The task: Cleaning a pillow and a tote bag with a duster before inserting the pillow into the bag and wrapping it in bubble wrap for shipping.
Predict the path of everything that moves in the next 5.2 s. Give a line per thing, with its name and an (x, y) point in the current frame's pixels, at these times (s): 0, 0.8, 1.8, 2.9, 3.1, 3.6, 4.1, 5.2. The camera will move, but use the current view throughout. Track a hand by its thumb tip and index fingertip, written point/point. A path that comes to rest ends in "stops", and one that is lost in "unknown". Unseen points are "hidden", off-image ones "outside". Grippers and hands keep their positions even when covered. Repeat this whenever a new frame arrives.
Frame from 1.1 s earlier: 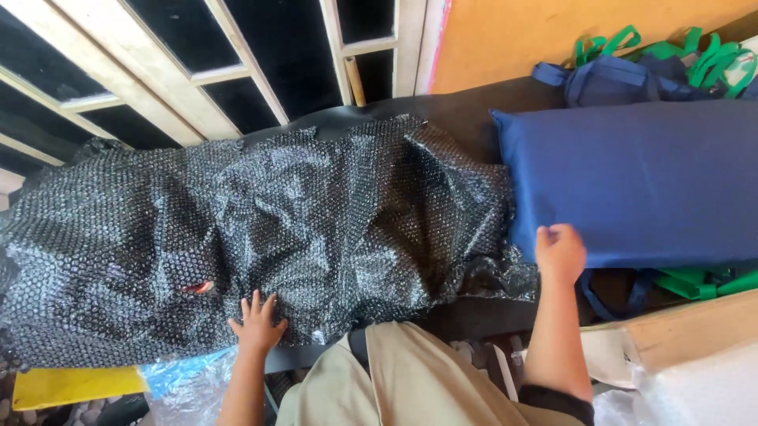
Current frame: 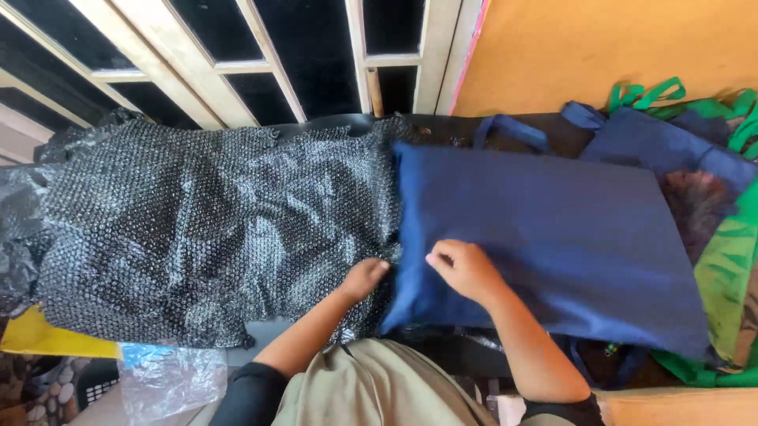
blue tote bag with pillow inside: (539, 243) (538, 241) (292, 227) (396, 242) (399, 242) (386, 245) (391, 235) (402, 234)
black bubble wrap sheet: (261, 225) (261, 225) (458, 240) (575, 241) (594, 241) (594, 241) (594, 241) (202, 245)
left hand: (388, 263)/(387, 263) (406, 254)/(394, 238) (179, 253)/(151, 250) (280, 272)/(258, 265) (291, 268)/(265, 263) (274, 262)/(256, 253) (182, 292)/(145, 294) (132, 295)/(136, 294)
right hand: (433, 259)/(435, 264) (705, 278)/(698, 297) (508, 281)/(547, 287) unknown

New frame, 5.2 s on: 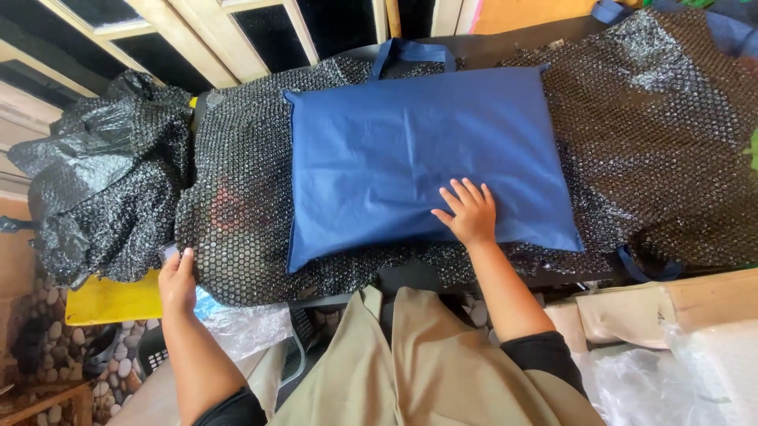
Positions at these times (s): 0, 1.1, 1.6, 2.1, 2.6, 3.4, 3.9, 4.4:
black bubble wrap sheet: (243, 195) (266, 177) (320, 187) (323, 190) (322, 189) (328, 182) (340, 168) (330, 147)
left hand: (188, 249)/(191, 248) (286, 219)/(271, 216) (387, 237)/(372, 208) (344, 262)/(332, 237) (296, 234)/(295, 224) (295, 49)/(294, 76) (348, 64)/(340, 52) (359, 219)/(350, 188)
right hand: (432, 208)/(441, 189) (437, 193)/(443, 183) (415, 203)/(415, 190) (366, 236)/(368, 223) (370, 247)/(370, 233) (370, 247)/(366, 239) (370, 245)/(368, 236) (425, 210)/(420, 203)

